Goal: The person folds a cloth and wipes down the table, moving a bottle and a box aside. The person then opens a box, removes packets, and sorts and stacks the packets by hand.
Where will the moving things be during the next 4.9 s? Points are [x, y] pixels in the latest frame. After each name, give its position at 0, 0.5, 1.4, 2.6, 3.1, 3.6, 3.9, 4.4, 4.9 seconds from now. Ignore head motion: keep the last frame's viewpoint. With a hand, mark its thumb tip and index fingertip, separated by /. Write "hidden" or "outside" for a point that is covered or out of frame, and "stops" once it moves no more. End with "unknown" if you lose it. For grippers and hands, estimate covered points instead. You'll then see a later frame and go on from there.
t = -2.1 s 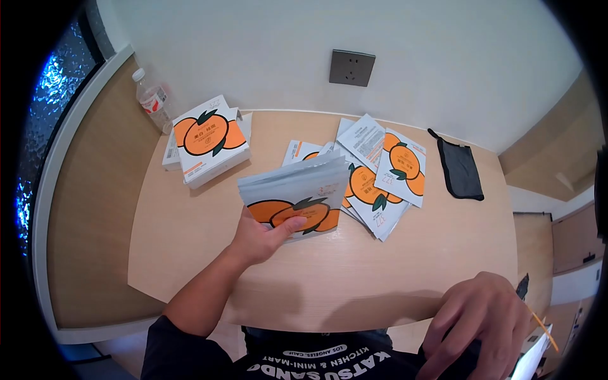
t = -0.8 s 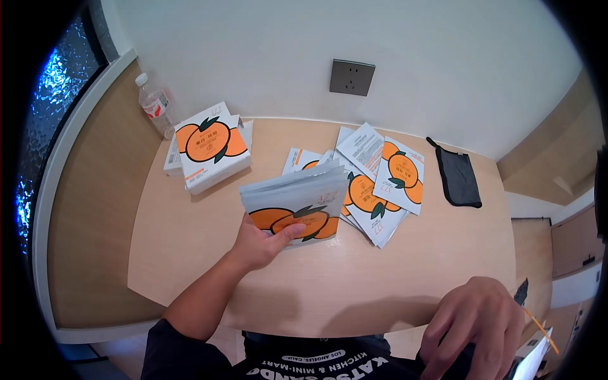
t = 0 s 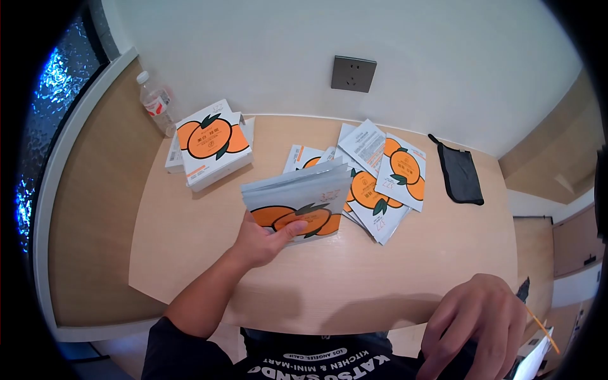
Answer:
stack of orange-print packets: [296, 201] [297, 201] [297, 201] [293, 201] [291, 196] [291, 195] [290, 197] [291, 196] [270, 197]
white orange-print packet: [403, 171] [403, 171] [403, 171] [403, 171] [403, 171] [403, 171] [400, 171] [413, 179] [331, 193]
left hand: [304, 224]/[298, 206] [304, 225]/[297, 205] [304, 225]/[297, 202] [302, 223]/[297, 204] [298, 219]/[293, 200] [299, 219]/[292, 197] [298, 221]/[293, 200] [300, 218]/[294, 199] [282, 215]/[288, 202]
right hand: outside outside outside [412, 170]/[406, 159] [384, 371]/[363, 378] [427, 177]/[400, 143] [411, 186]/[382, 157] [433, 169]/[430, 158] [355, 191]/[349, 176]

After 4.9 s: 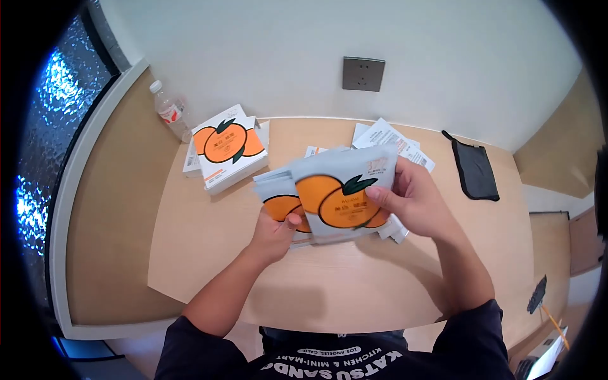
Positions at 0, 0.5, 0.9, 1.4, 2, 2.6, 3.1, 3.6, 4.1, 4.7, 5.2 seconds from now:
stack of orange-print packets: [285, 198] [315, 198] [311, 198] [310, 199] [312, 196] [309, 197] [319, 199] [308, 194] [307, 192] [308, 193] [313, 192]
white orange-print packet: [344, 193] [318, 213] hidden hidden hidden hidden hidden hidden hidden hidden hidden
white orange-print packet: [385, 139] [385, 139] [385, 139] [389, 148] [432, 128] [311, 213] hidden hidden hidden hidden hidden
white orange-print packet: hidden [421, 165] [421, 165] [421, 165] [421, 165] [421, 165] [421, 165] [388, 149] [398, 150] [411, 168] [319, 210]
left hand: [297, 215]/[303, 203] [320, 228]/[310, 203] [321, 226]/[311, 209] [321, 225]/[312, 211] [320, 225]/[308, 203] [322, 230]/[316, 209] [325, 232]/[320, 206] [321, 224]/[310, 203] [321, 225]/[309, 206] [319, 222]/[309, 203] [323, 228]/[311, 204]
right hand: [367, 190]/[362, 175] [329, 218]/[346, 170] [364, 179]/[376, 155] [398, 175]/[401, 159] [437, 155]/[429, 126] [331, 217]/[345, 183] [332, 225]/[341, 200] [397, 149]/[401, 148] [396, 174]/[401, 163] [428, 164]/[413, 150] [347, 208]/[350, 191]

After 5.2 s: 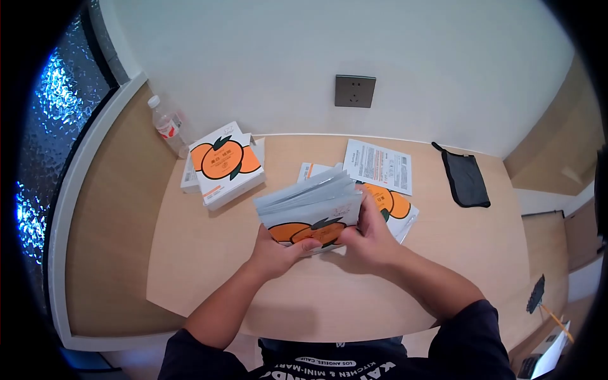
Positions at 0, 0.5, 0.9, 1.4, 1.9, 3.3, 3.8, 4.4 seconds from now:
stack of orange-print packets: [309, 207] [307, 209] [307, 208] [306, 209] [309, 209] [317, 217] [306, 207] [298, 204]
white orange-print packet: [378, 165] [378, 165] [380, 164] [379, 163] [422, 102] hidden hidden hidden
white orange-print packet: [389, 205] [389, 205] [389, 205] [389, 205] [389, 205] [389, 205] [389, 205] [376, 202]
left hand: [319, 241]/[307, 218] [320, 240]/[308, 219] [319, 239]/[307, 220] [320, 239]/[307, 220] [320, 238]/[309, 218] [322, 246]/[314, 220] [314, 236]/[305, 216] [308, 230]/[298, 212]
right hand: [342, 221]/[344, 205] [376, 189]/[388, 179] [393, 195]/[393, 191] [387, 191]/[388, 187] [432, 137]/[431, 132] [327, 240]/[337, 217] [335, 235]/[344, 200] [398, 217]/[376, 212]

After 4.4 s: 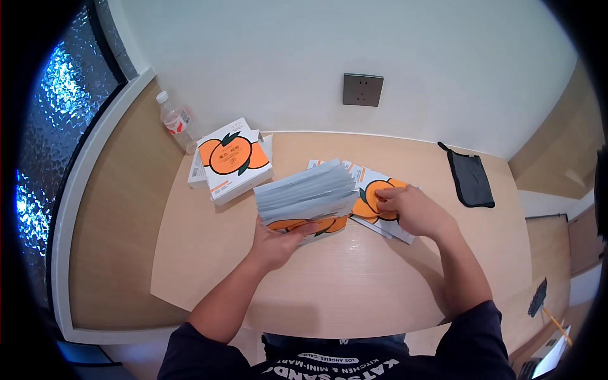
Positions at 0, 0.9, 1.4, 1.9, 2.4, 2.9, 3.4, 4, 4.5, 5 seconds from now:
white orange-print packet: [383, 199] [397, 194] stops
right hand: [403, 215]/[382, 209] [437, 217]/[400, 173] [423, 210]/[395, 169] [376, 229]/[373, 204] [373, 229]/[366, 211] [370, 233]/[359, 221] [365, 242]/[354, 234] [369, 234]/[360, 224] [371, 231]/[360, 223] [365, 241]/[355, 232]

